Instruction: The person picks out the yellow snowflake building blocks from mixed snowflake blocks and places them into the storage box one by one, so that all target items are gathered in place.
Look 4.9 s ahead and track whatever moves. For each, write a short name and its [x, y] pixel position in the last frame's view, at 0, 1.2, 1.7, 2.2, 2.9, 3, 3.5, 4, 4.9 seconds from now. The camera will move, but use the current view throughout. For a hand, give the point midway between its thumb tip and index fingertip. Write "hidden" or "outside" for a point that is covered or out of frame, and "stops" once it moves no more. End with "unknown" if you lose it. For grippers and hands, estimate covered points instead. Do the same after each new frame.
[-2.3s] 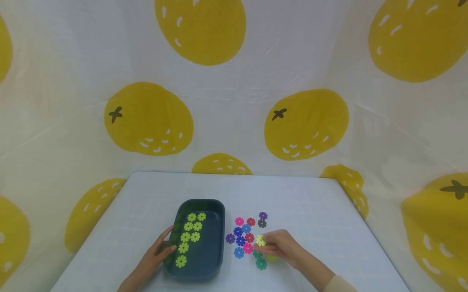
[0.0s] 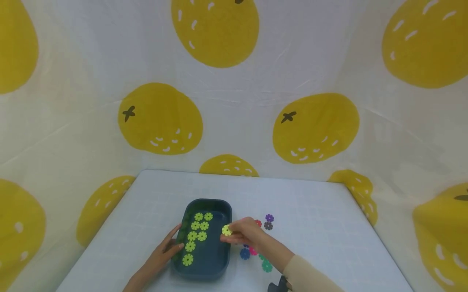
yellow snowflake block: [227, 230] [201, 229] [202, 232] [203, 241] [205, 244] [204, 245] stops
right hand: [225, 229] [199, 230] [200, 232] [201, 242] [207, 244] [207, 244] [207, 235] [246, 221] [278, 255]

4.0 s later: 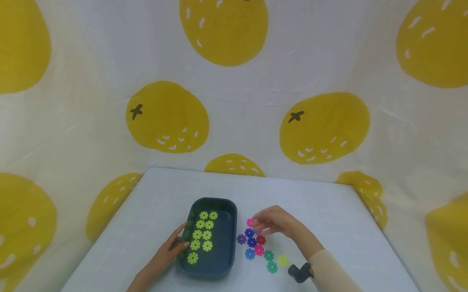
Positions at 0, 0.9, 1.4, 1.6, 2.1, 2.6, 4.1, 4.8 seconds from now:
yellow snowflake block: [283, 260] [283, 260] [283, 260] [283, 260] [283, 261] [285, 261] [284, 247] [276, 234]
right hand: [251, 221] [283, 256] [281, 261] [282, 263] [283, 264] [284, 265] [285, 248] [274, 235]

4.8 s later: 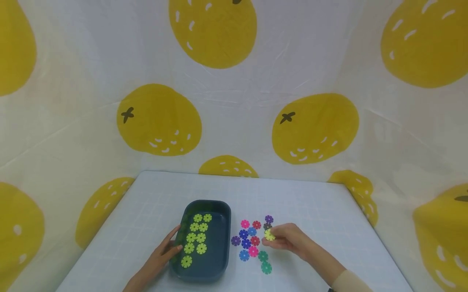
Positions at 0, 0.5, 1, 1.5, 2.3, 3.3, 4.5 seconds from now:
yellow snowflake block: [270, 234] [258, 232] [248, 231] [236, 231] [213, 230] [200, 231] [202, 258]
right hand: [268, 235] [256, 232] [244, 230] [233, 231] [208, 231] [195, 233] [201, 259]

